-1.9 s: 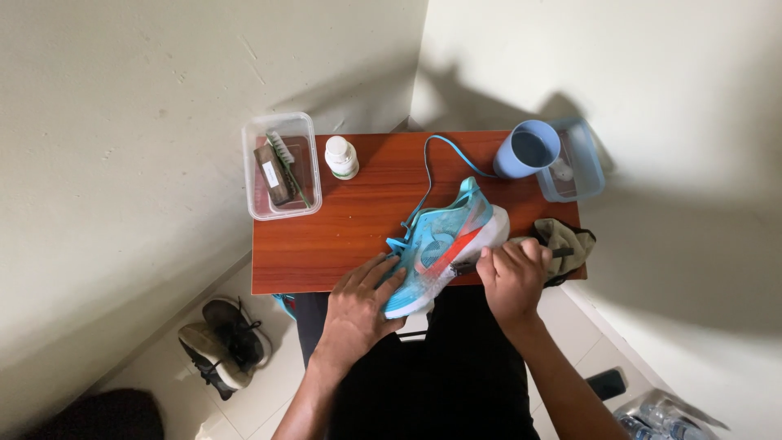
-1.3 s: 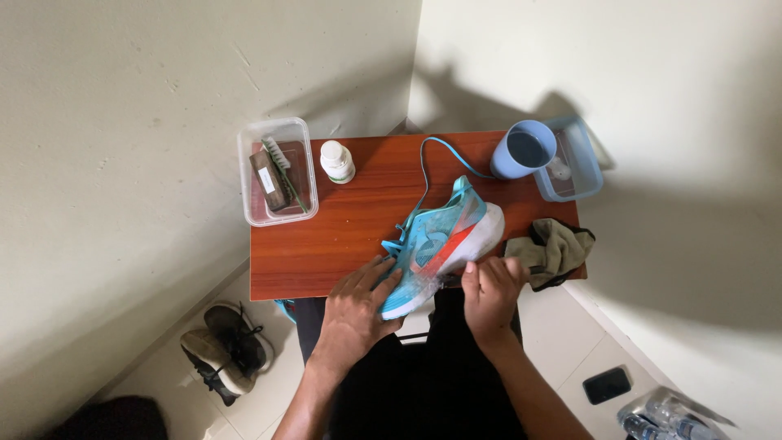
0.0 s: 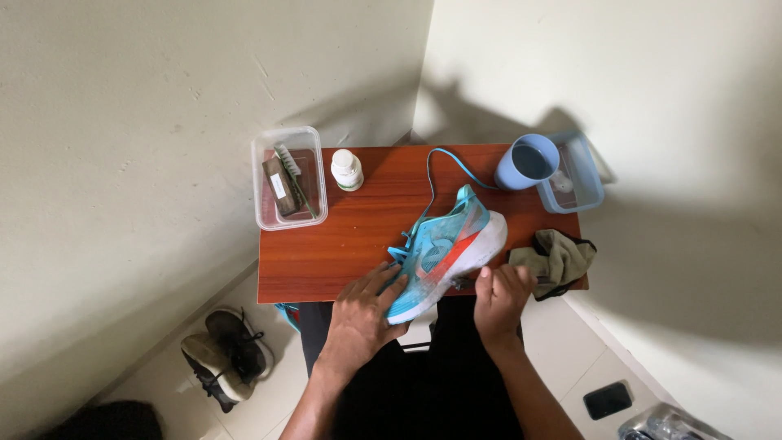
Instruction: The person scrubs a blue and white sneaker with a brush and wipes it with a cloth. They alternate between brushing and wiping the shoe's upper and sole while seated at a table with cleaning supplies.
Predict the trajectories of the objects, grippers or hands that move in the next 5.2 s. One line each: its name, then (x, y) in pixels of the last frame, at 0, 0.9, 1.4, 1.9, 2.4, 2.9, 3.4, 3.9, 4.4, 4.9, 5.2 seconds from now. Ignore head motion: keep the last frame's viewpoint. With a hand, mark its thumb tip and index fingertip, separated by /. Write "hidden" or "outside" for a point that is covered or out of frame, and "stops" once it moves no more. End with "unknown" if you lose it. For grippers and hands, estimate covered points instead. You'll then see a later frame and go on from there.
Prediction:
black long-handled brush: (499, 280) (490, 284) (511, 271) (490, 284) (485, 286) (485, 290) (480, 292) (492, 277) (502, 256) (501, 254) (503, 263)
right hand: (489, 268)/(487, 288) (475, 272)/(479, 295) (485, 257)/(494, 280) (479, 271)/(479, 290) (469, 275)/(472, 296) (469, 280)/(473, 302) (458, 281)/(464, 299) (467, 264)/(475, 285) (471, 241)/(483, 265) (469, 240)/(484, 264) (477, 246)/(489, 273)

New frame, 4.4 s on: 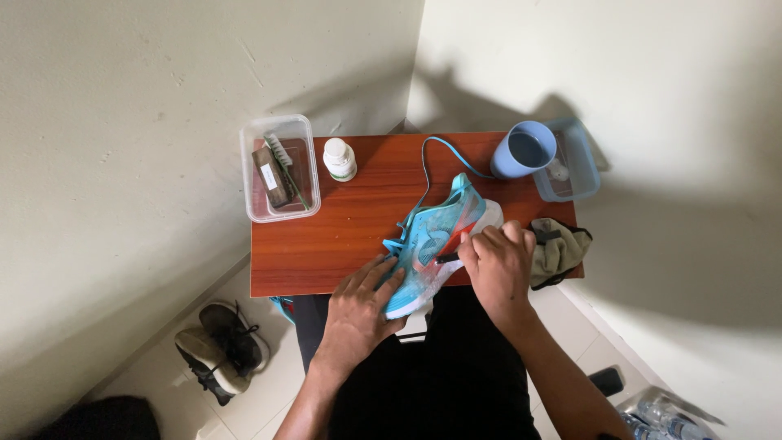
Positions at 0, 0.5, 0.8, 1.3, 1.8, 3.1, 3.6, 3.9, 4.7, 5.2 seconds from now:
black long-handled brush: (495, 247) (494, 245) (496, 254) (507, 261) (496, 264) (494, 272) (494, 268) (477, 275) stops
right hand: (464, 233)/(477, 257) (462, 232)/(477, 256) (470, 238)/(482, 265) (491, 247)/(493, 268) (488, 251)/(486, 272) (481, 257)/(481, 281) (475, 257)/(479, 280) (454, 268)/(461, 287) stops

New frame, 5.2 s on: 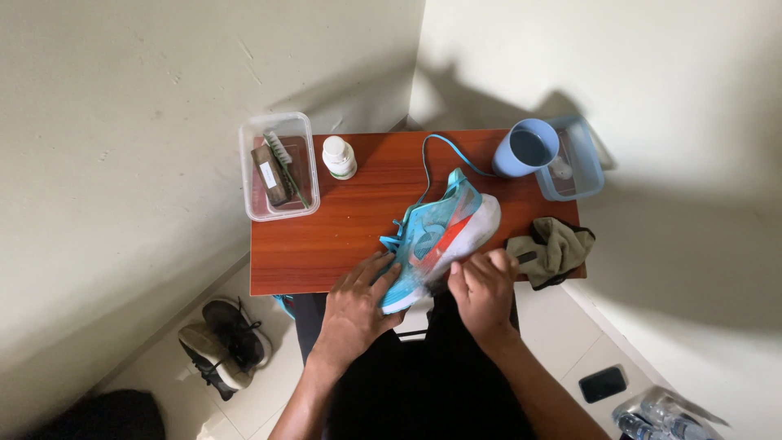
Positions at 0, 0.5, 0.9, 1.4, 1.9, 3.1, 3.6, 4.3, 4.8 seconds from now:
right hand: (454, 263)/(464, 285) (442, 267)/(457, 289) (462, 253)/(472, 278) (460, 252)/(470, 274) (452, 251)/(462, 274) (452, 260)/(464, 286) (453, 259)/(462, 280) (474, 251)/(480, 277) (471, 256)/(478, 282)

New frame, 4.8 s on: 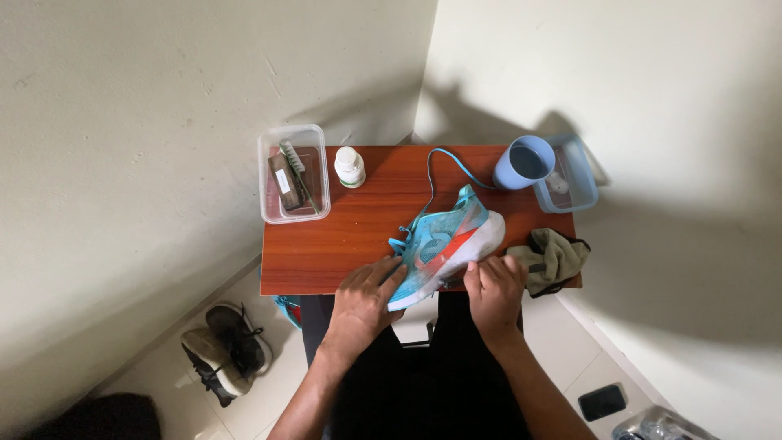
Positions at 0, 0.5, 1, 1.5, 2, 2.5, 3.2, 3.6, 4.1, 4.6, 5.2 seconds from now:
black long-handled brush: (492, 275) (491, 274) (491, 272) (483, 259) (472, 256) (468, 255) (474, 260) (474, 271) (479, 274) (481, 274) (467, 278)
right hand: (473, 260)/(479, 285) (471, 260)/(476, 288) (468, 259)/(475, 285) (451, 250)/(467, 270) (434, 249)/(452, 267) (429, 249)/(447, 266) (437, 255)/(454, 273) (441, 265)/(457, 284) (453, 263)/(463, 287) (460, 259)/(468, 285) (444, 267)/(452, 292)

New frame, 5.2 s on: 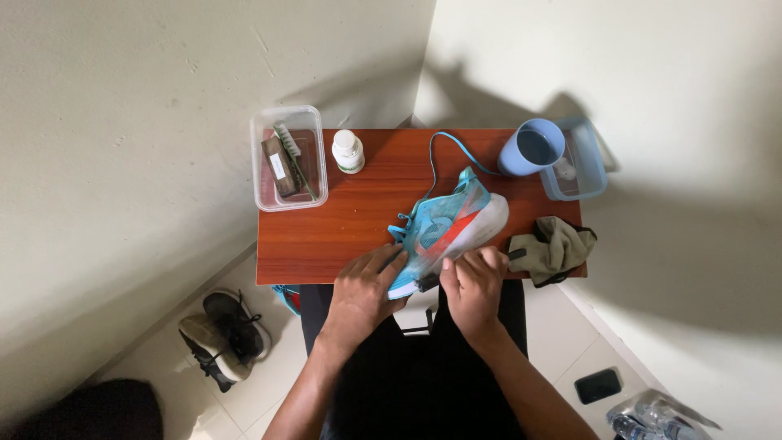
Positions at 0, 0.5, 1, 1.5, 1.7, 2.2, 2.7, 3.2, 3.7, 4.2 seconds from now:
blue and white sneaker: (445, 232) (441, 230) (433, 225) (421, 227) (433, 226) stops
black long-handled brush: (470, 269) (493, 257) (471, 244) (423, 236) (380, 231) (326, 197) (319, 181) (311, 185) stops
olive cloth with black trim: (553, 249) (553, 249) (553, 249) (553, 249) (553, 249) (553, 249) (553, 249) (553, 249) (553, 249) (575, 252)
left hand: (406, 290)/(408, 256) (409, 292)/(403, 252) (400, 280)/(388, 242) (391, 263)/(378, 230) (363, 241)/(351, 211) (320, 199)/(306, 187) (314, 183)/(307, 182) (318, 181)/(309, 178) (465, 225)/(455, 201) (556, 266)/(554, 246)
right hand: (447, 257)/(455, 283) (479, 240)/(486, 269) (480, 247)/(471, 239) (422, 239)/(427, 220) (372, 221)/(377, 210) (319, 184)/(317, 174) (324, 185)/(318, 169) (332, 187)/(312, 164) (471, 223)/(462, 201) (567, 263)/(569, 248)

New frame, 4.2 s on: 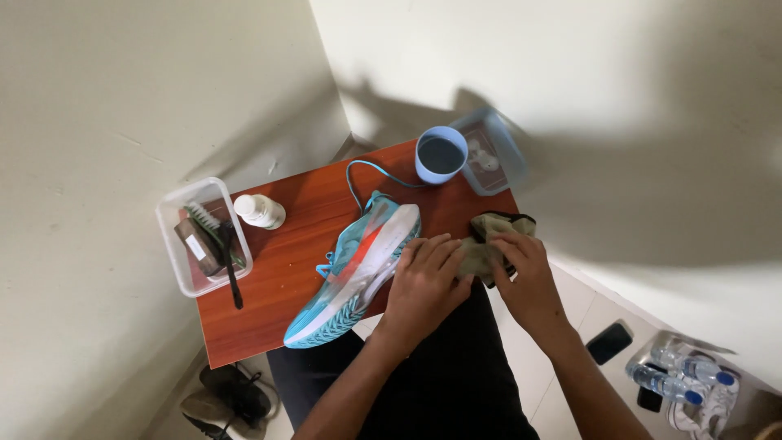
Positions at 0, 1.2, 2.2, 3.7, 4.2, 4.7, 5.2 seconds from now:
blue and white sneaker: (356, 273) (356, 273) (356, 273) (354, 250) (356, 251) (360, 261) (365, 252)
olive cloth with black trim: (495, 246) (480, 243) (401, 256) (375, 281) (363, 289) (390, 284) (393, 293)
left hand: (475, 271)/(467, 251) (461, 238)/(460, 230) (340, 261)/(345, 251) (341, 338)/(314, 300) (345, 336)/(320, 299) (345, 341)/(320, 303) (350, 334)/(328, 308)
right hand: (494, 256)/(490, 241) (490, 270)/(491, 265) (406, 236)/(409, 236) (327, 318)/(313, 304) (322, 328)/(314, 333) (373, 299)/(365, 310) (328, 327)/(329, 327)

